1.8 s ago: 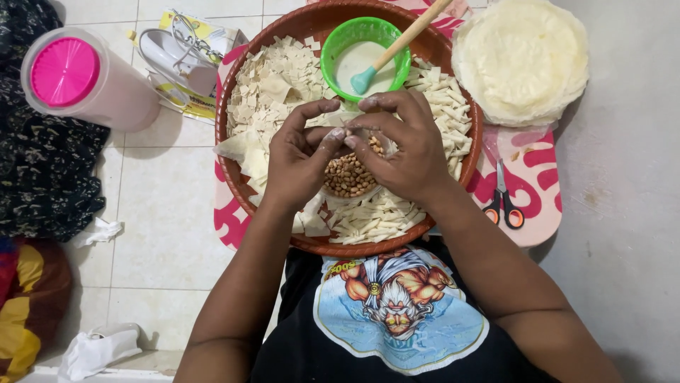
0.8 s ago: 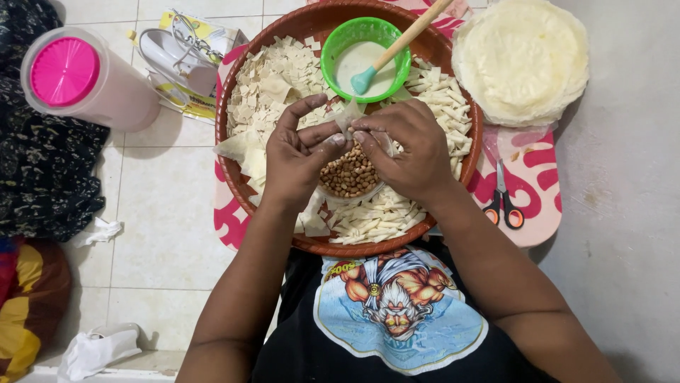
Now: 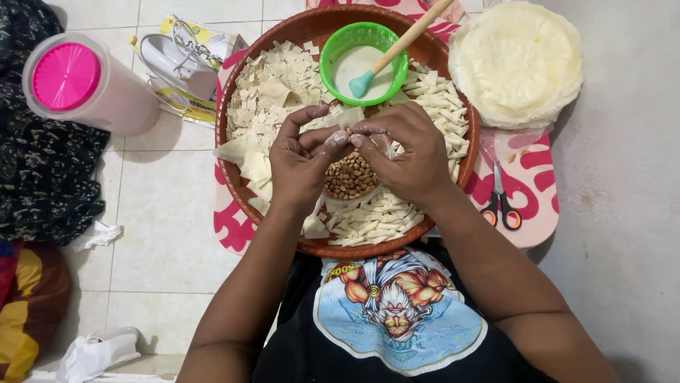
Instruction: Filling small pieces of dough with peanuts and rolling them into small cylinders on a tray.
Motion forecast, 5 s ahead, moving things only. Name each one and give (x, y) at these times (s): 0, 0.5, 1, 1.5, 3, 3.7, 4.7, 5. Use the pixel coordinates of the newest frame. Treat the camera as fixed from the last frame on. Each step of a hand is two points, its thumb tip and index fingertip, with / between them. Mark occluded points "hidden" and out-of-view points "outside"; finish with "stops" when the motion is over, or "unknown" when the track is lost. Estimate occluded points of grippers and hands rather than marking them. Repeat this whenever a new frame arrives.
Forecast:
left hand: (339, 137)/(322, 110) (335, 136)/(315, 104) (332, 132)/(308, 111) (335, 132)/(307, 116) (337, 133)/(323, 110) (335, 136)/(322, 109) stops
right hand: (356, 134)/(354, 126) (353, 135)/(349, 128) (367, 127)/(362, 121) (362, 129)/(359, 123) (351, 140)/(350, 130) (354, 138)/(353, 128) (357, 137)/(364, 128) (358, 134)/(362, 115)

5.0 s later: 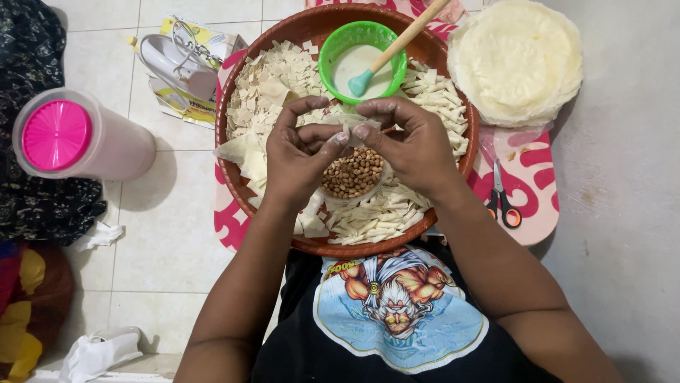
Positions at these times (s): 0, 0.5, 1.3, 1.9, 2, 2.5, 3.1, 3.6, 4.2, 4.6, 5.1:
small piece of dough wrapper: (354, 124) (348, 120) (349, 125) (355, 105) (357, 96) (339, 51) (341, 44) (348, 52) (351, 51) (353, 36) (348, 25)
teal pastry brush with wooden handle: (398, 45) (398, 45) (398, 45) (398, 45) (398, 45) (391, 34) (391, 34) (400, 28) (410, 11) (407, 36) (414, 37)
left hand: (340, 140)/(319, 103) (342, 133)/(309, 114) (350, 141)/(335, 136) (349, 115)/(343, 82) (345, 108)/(340, 69) (335, 57)/(325, 25) (340, 54)/(323, 28) (343, 64)/(331, 32) (350, 65)/(334, 32) (342, 49)/(326, 24) (337, 39)/(320, 23)
right hand: (356, 132)/(360, 113) (356, 138)/(357, 125) (364, 136)/(355, 128) (367, 109)/(358, 102) (370, 98)/(368, 82) (423, 18)/(469, 0) (400, 12)/(408, 5) (417, 2)/outside outside (429, 20)/(430, 11) (383, 71)/(350, 23)

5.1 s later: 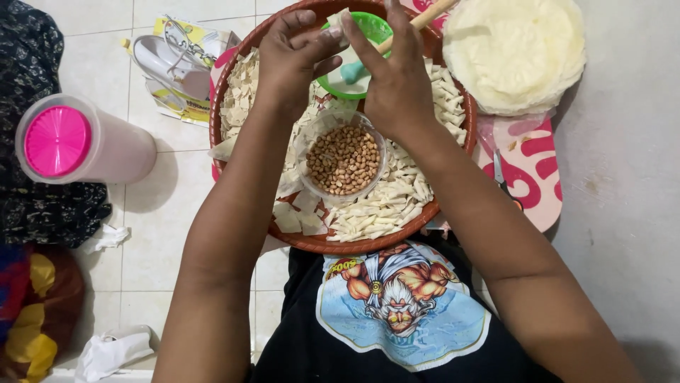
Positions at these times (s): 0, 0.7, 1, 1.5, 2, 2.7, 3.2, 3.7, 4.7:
small piece of dough wrapper: (339, 22) (353, 41) (352, 52) (348, 60) (345, 70) (344, 71) (355, 71) (354, 77) (430, 151)
left hand: (328, 37)/(310, 21) (339, 52)/(322, 28) (342, 65)/(320, 45) (343, 67)/(320, 50) (356, 79)/(336, 61) (351, 76)/(341, 65) (345, 82)/(341, 62) (350, 89)/(345, 74) (270, 158)/(264, 144)
right hand: (377, 68)/(340, 20) (388, 65)/(358, 19) (378, 75)/(363, 52) (372, 82)/(351, 60) (374, 92)/(351, 76) (356, 85)/(350, 65) (361, 79)/(359, 67) (360, 82)/(361, 65) (432, 158)/(429, 144)

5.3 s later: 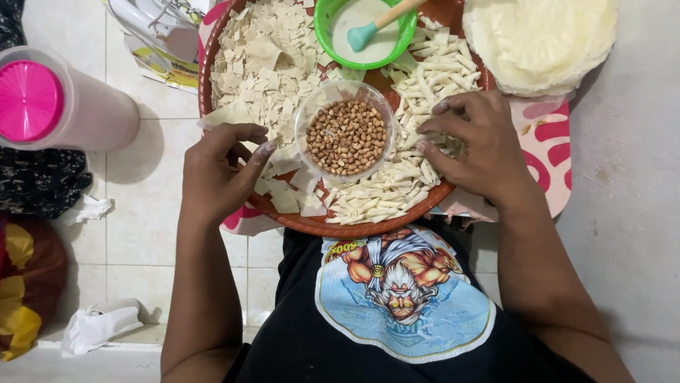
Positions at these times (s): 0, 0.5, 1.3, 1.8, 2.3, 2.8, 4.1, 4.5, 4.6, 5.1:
small piece of dough wrapper: hidden hidden hidden hidden hidden hidden (342, 111) (342, 103) (335, 105) (336, 96)
left hand: (267, 148)/(262, 134) (277, 184)/(279, 160) unknown
right hand: (422, 144)/(426, 133) (414, 158)/(421, 134) (424, 157)/(432, 124) (429, 159)/(436, 125) (434, 159)/(439, 126) (433, 157)/(439, 126) (353, 132)/(355, 102) (353, 115)/(347, 101) (354, 116)/(346, 91) (348, 148)/(351, 133)

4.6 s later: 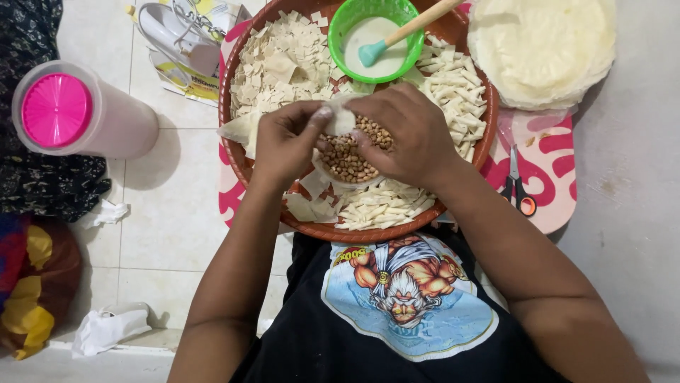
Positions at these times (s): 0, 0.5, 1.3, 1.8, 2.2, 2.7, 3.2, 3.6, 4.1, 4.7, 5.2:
small piece of dough wrapper: (340, 116) (342, 108) (352, 102) (346, 103) (349, 100) (345, 104) (352, 105) (354, 107) (348, 110) (350, 107) (350, 103)
left hand: (324, 113)/(328, 109) (319, 108)/(317, 98) (334, 115)/(333, 100) (339, 126)/(334, 110) (339, 121)/(341, 107) (336, 120)/(337, 109) (336, 124)/(336, 114) (340, 122)/(336, 109) (335, 119)/(320, 106) (338, 117)/(306, 113) (346, 115)/(310, 112)
right hand: (358, 126)/(350, 103) (353, 157)/(356, 142) (353, 124)/(352, 113) (352, 115)/(352, 109) (354, 109)/(357, 103) (353, 115)/(355, 110) (350, 119)/(353, 80) (351, 119)/(352, 88) (357, 121)/(357, 109) (357, 122)/(357, 114) (360, 117)/(358, 107)

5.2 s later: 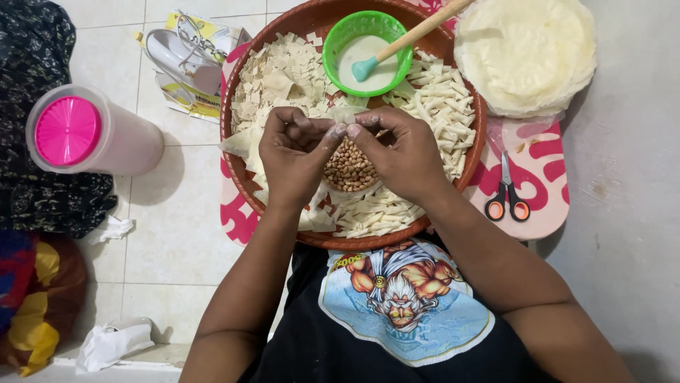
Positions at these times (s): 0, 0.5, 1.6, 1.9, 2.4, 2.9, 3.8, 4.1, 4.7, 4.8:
small piece of dough wrapper: (343, 116) (352, 103) (337, 38) (333, 32) (353, 41) (364, 63) (353, 41) (366, 60) (368, 64) (368, 65)
teal pastry brush with wooden handle: (406, 39) (406, 39) (399, 28) (401, 29) (407, 30) (414, 31) (401, 40) stops
left hand: (340, 127)/(306, 125) (352, 113)/(334, 87) (335, 43)/(333, 35) (334, 42)/(328, 31) (353, 46)/(349, 36) (362, 67)/(361, 54) (348, 54)/(348, 47) (360, 74)/(359, 66) stops
right hand: (353, 129)/(351, 119) (371, 106)/(357, 101) (410, 8)/outside (425, 4)/outside (430, 12)/outside (439, 7)/outside (415, 43)/(419, 21) (369, 88)/(371, 53) (373, 84)/(371, 59) (373, 86)/(369, 60)

